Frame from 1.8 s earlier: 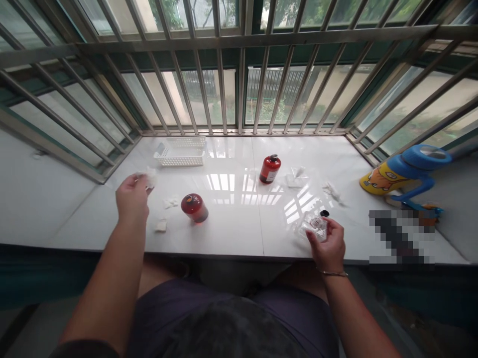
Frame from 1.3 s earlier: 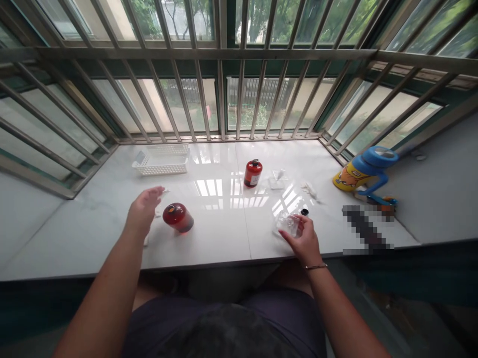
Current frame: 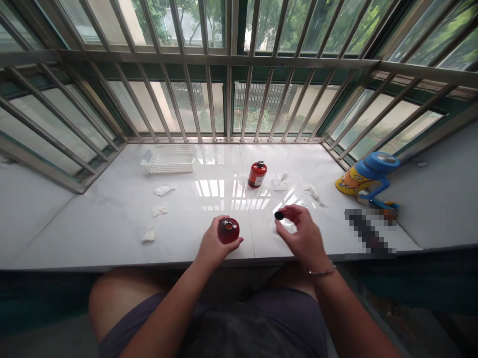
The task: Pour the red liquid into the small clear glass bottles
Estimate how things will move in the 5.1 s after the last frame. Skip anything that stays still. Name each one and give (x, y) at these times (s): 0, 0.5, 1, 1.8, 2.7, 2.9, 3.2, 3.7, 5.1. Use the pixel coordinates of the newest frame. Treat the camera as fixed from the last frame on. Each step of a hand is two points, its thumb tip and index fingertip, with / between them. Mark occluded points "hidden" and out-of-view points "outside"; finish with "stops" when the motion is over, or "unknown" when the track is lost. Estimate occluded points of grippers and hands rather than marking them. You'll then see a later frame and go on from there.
red liquid bottle with white label: (229, 232) (232, 233) (234, 233) (233, 233) (241, 213) (252, 194) stops
black screw cap: (279, 216) (238, 226) (231, 228) (232, 228) (242, 207) (253, 189) (256, 183) stops
white spray pump with tube: (315, 196) (315, 196) (315, 196) (315, 196) (315, 196) (315, 196) (315, 196) (321, 194) (286, 224)
left hand: (241, 239)/(228, 220) (243, 241)/(233, 222) (246, 242)/(233, 221) (245, 242)/(233, 222) (256, 220)/(243, 203) (266, 200)/(253, 186) (269, 195)/(251, 180) (298, 243)/(291, 204) (287, 239)/(281, 218)
right hand: (278, 222)/(287, 208) (242, 233)/(238, 216) (234, 238)/(244, 214) (235, 239)/(240, 214) (283, 215)/(286, 204) (309, 203)/(310, 200) (315, 196)/(321, 191) (318, 195)/(321, 191) (290, 234)/(306, 209)

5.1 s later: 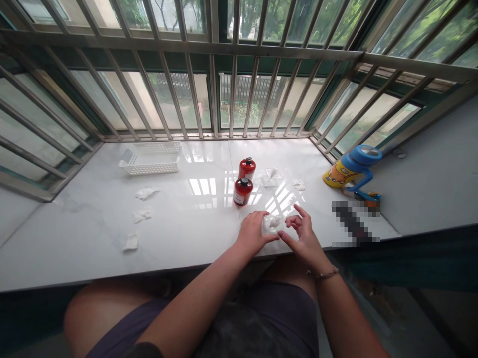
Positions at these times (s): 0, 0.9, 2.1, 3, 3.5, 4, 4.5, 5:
red liquid bottle with white label: (246, 169) (246, 169) (246, 169) (246, 169) (243, 170) (188, 206) (174, 231) (173, 230)
black screw cap: (245, 181) (245, 181) (245, 181) (255, 182) stops
black screw cap: (249, 160) (249, 160) (249, 160) (249, 160) (244, 161) (184, 196) (166, 224) (167, 222)
small square clear glass bottle: (271, 225) (271, 225) (288, 199) (282, 197) stops
small square clear glass bottle: (270, 179) (270, 179) (270, 179) (270, 179) (269, 173) (269, 180) (236, 243) (229, 247)
white spray pump with tube: (275, 222) (276, 221) (295, 189) (286, 190) stops
white spray pump with tube: (273, 172) (273, 172) (273, 172) (273, 172) (274, 168) (288, 179) (238, 237) (234, 239)
left hand: (277, 236)/(271, 216) (278, 236)/(270, 216) (248, 204)/(236, 194) (248, 173)/(236, 161) (250, 175)/(239, 165) (196, 212)/(179, 199) (181, 235)/(163, 222) (234, 267)/(225, 235)
right hand: (279, 232)/(294, 206) (275, 224)/(285, 205) (285, 191)/(301, 183) (281, 172)/(281, 166) (269, 167)/(271, 164) (285, 183)/(287, 173) (236, 240)/(233, 233) (231, 242)/(234, 233)

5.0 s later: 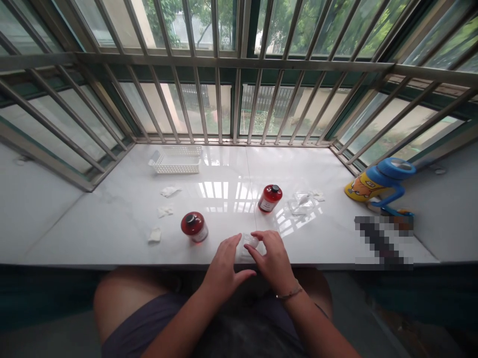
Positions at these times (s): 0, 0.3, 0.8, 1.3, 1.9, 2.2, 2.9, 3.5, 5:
white spray pump with tube: (251, 242) (254, 242) (255, 244) (255, 244) (255, 243) (255, 244) (255, 242) (262, 240) (335, 205)
left hand: (250, 269)/(243, 237) (253, 257)/(252, 234) stops
right hand: (248, 244)/(252, 236) (251, 245)/(256, 236) (261, 253)/(264, 236) (256, 259)/(270, 229) (251, 260)/(265, 232) (249, 262)/(265, 230) (248, 260)/(269, 228) (261, 249)/(278, 227) (329, 205)/(348, 199)

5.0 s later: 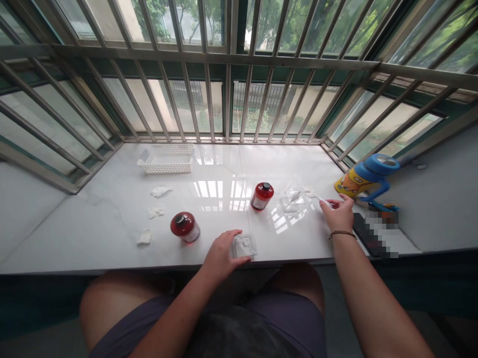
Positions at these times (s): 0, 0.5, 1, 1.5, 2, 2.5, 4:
red liquid bottle with white label: (185, 228) (185, 228) (185, 228) (185, 228) (189, 233) (229, 276) (230, 277)
black screw cap: (178, 219) (178, 219) (178, 219) (178, 219) (187, 226) (232, 270) (238, 270)
white spray pump with tube: (325, 202) (317, 195) (310, 198) stops
left hand: (247, 258)/(242, 233) (246, 259)/(242, 234) (249, 259)/(237, 226) (192, 239)/(171, 224) (203, 236)/(186, 224) (235, 289)/(227, 261) (236, 288)/(230, 258)
right hand: (320, 202)/(339, 195) (314, 196)/(326, 190) (302, 224)/(309, 218) (263, 253)/(264, 244) (249, 277)/(242, 272) (227, 282)/(233, 261) (239, 276)/(242, 250)

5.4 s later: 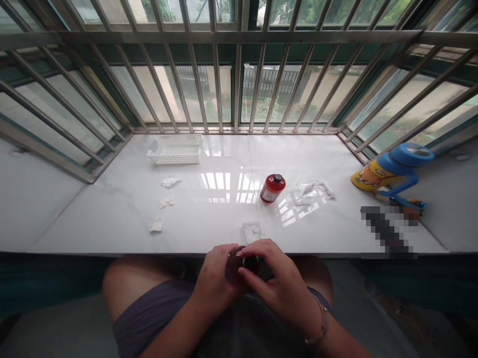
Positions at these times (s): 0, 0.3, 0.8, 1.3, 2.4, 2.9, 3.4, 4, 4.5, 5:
right hand: (247, 269)/(243, 255) (246, 270)/(244, 252) (245, 267)/(246, 251) (245, 268)/(245, 251) (251, 268)/(245, 250) (251, 268)/(244, 248) (247, 269)/(248, 242) (250, 267)/(249, 241) (246, 268)/(249, 238) (252, 270)/(246, 245)

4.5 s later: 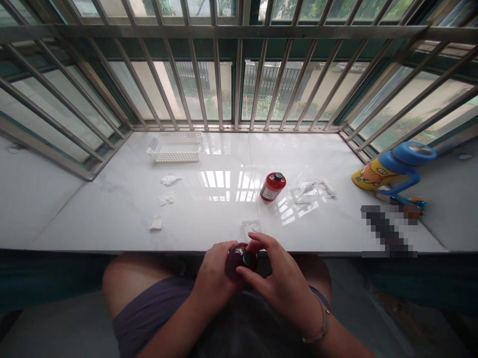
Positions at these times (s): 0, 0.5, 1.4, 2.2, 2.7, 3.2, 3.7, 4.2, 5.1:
red liquid bottle with white label: (239, 264) (240, 263) (240, 263) (225, 252) (221, 247) (221, 249) (232, 258) (247, 277) (248, 266)
black screw cap: (249, 259) (250, 258) (248, 258) (303, 224) (305, 219) (308, 222) stops
left hand: (242, 271)/(238, 246) (243, 272)/(240, 247) (246, 273)/(241, 247) (235, 262)/(224, 238) (232, 257)/(220, 232) (233, 259)/(219, 232) (244, 272)/(230, 237) (261, 307)/(249, 250) (263, 294)/(250, 239)
right hand: (246, 267)/(249, 236) (252, 268)/(246, 243) (251, 266)/(248, 243) (299, 224)/(302, 223) (303, 216)/(304, 219) (308, 221)/(312, 219) (260, 251)/(251, 245) (264, 256)/(239, 252) (237, 285)/(246, 251)

